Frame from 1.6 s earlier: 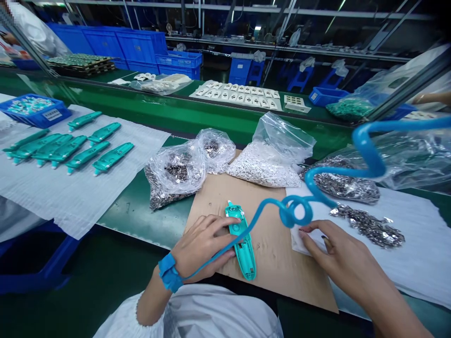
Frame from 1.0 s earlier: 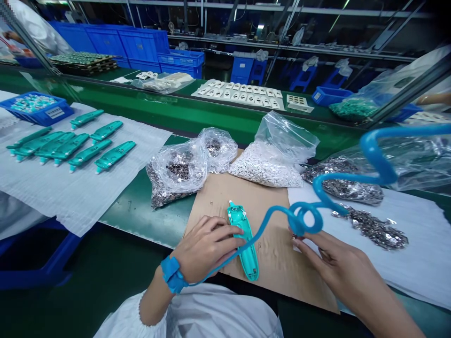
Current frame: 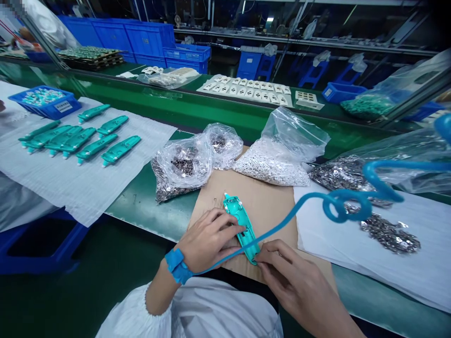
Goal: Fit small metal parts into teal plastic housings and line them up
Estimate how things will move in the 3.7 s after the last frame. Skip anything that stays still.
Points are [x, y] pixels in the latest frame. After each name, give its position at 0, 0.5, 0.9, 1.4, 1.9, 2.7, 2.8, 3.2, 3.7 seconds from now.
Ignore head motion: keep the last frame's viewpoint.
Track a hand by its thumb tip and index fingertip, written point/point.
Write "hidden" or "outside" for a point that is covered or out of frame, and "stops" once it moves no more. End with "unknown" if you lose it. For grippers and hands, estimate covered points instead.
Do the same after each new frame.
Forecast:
left hand: [243, 250]/[246, 229] [248, 261]/[246, 229] [249, 264]/[244, 229] [249, 266]/[242, 228] [248, 276]/[239, 229] [250, 275]/[239, 230] [250, 273]/[239, 230] [249, 268]/[239, 225] [248, 259]/[241, 218]
right hand: [265, 263]/[254, 265] [263, 262]/[253, 264] [259, 259]/[252, 265] [257, 255]/[250, 254] [186, 170]/[186, 172] [187, 168]/[183, 170] [191, 169]/[188, 171] [242, 213]/[237, 213] [243, 226]/[239, 231]

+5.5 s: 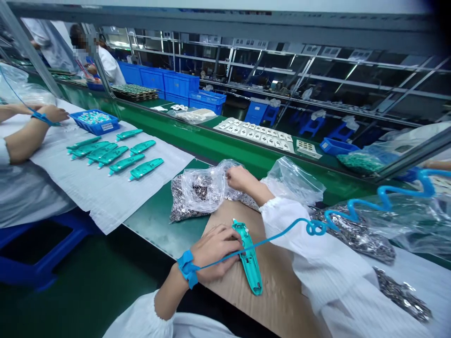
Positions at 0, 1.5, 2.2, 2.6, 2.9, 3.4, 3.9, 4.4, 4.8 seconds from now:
small wooden stick: hidden hidden hidden hidden hidden hidden [265, 246] [261, 250] [257, 253]
left hand: [241, 257]/[246, 256] [244, 258]/[248, 255] [245, 262]/[248, 257] stops
right hand: [225, 183]/[226, 177] [262, 256]/[260, 263] [265, 261]/[259, 267] [266, 257]/[255, 254] [269, 260]/[249, 258] [267, 245]/[259, 241] [277, 218]/[270, 217] [261, 228]/[260, 225] [256, 232]/[262, 240]

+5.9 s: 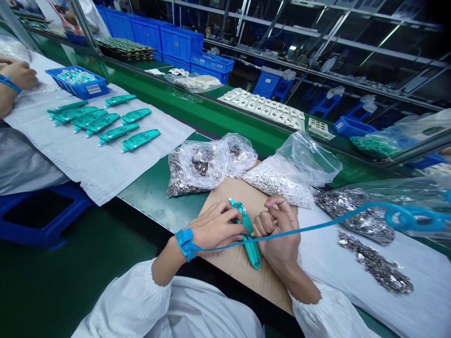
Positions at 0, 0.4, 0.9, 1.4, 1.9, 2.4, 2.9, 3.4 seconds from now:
small wooden stick: [265, 228] [261, 223] [307, 274] [288, 269] [280, 267] [284, 265] [278, 261] [282, 269]
left hand: [243, 240]/[244, 234] [243, 240]/[244, 235] [250, 267]/[244, 237] [257, 267]/[250, 237] stops
right hand: [268, 205]/[270, 208] [261, 206]/[265, 216] [332, 249]/[320, 247] [302, 247]/[302, 248] [290, 241]/[290, 248] [296, 245]/[298, 250] [286, 246]/[291, 254] [290, 253]/[296, 264]

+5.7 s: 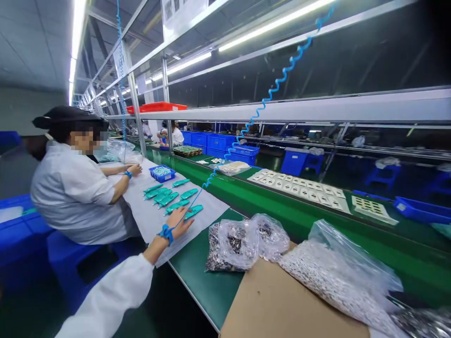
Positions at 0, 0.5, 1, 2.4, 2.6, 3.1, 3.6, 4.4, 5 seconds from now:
teal plastic housing: [193, 212] [191, 217] hidden outside outside outside outside outside outside

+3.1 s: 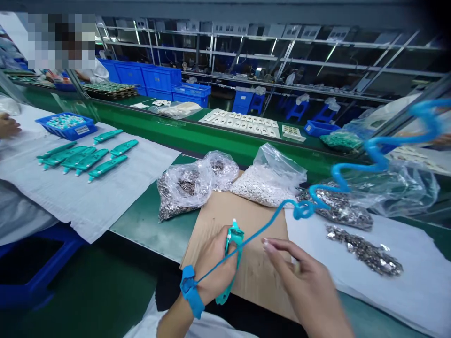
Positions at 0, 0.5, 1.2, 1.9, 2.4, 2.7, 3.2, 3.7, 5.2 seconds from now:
teal plastic housing: [231, 261] [232, 261] [232, 257] [237, 253] [239, 254] [236, 248] [238, 248] [237, 249] [236, 246]
small wooden stick: hidden hidden [275, 260] [272, 259] [266, 258] [265, 257] [268, 276] [267, 273] [260, 276]
left hand: [235, 239]/[240, 243] [237, 242]/[243, 243] [238, 240]/[243, 238] [243, 259]/[246, 232] [247, 257]/[250, 231] [243, 245]/[247, 231] [247, 248]/[247, 233] [245, 251]/[248, 239] [240, 245]/[245, 234]
right hand: [273, 248]/[271, 244] [245, 244]/[244, 247] [247, 243]/[251, 237] [245, 243]/[247, 245] [244, 242]/[246, 250] [245, 235]/[242, 241] [248, 241]/[241, 247] [247, 243]/[243, 252] [247, 239]/[244, 245]

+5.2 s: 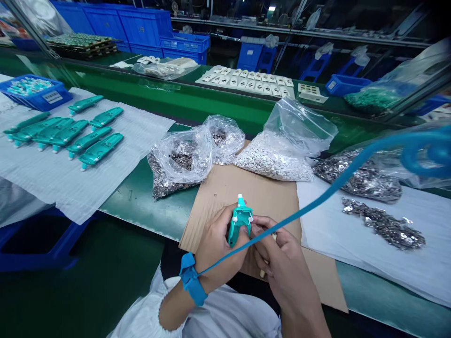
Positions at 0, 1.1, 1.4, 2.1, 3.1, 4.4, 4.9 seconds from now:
teal plastic housing: [240, 226] [228, 230] [226, 218] [238, 220] stops
left hand: [244, 224]/[250, 213] [244, 196]/[237, 183] [224, 201]/[234, 185] [228, 226]/[240, 224] [235, 241]/[241, 226] [240, 244]/[240, 226] [240, 244]/[240, 226]
right hand: [253, 219]/[248, 223] [348, 211]/[347, 210] [347, 211]/[350, 217] [351, 209]/[353, 214] [281, 227]/[267, 224] [260, 256]/[250, 254] [257, 255]/[248, 254]

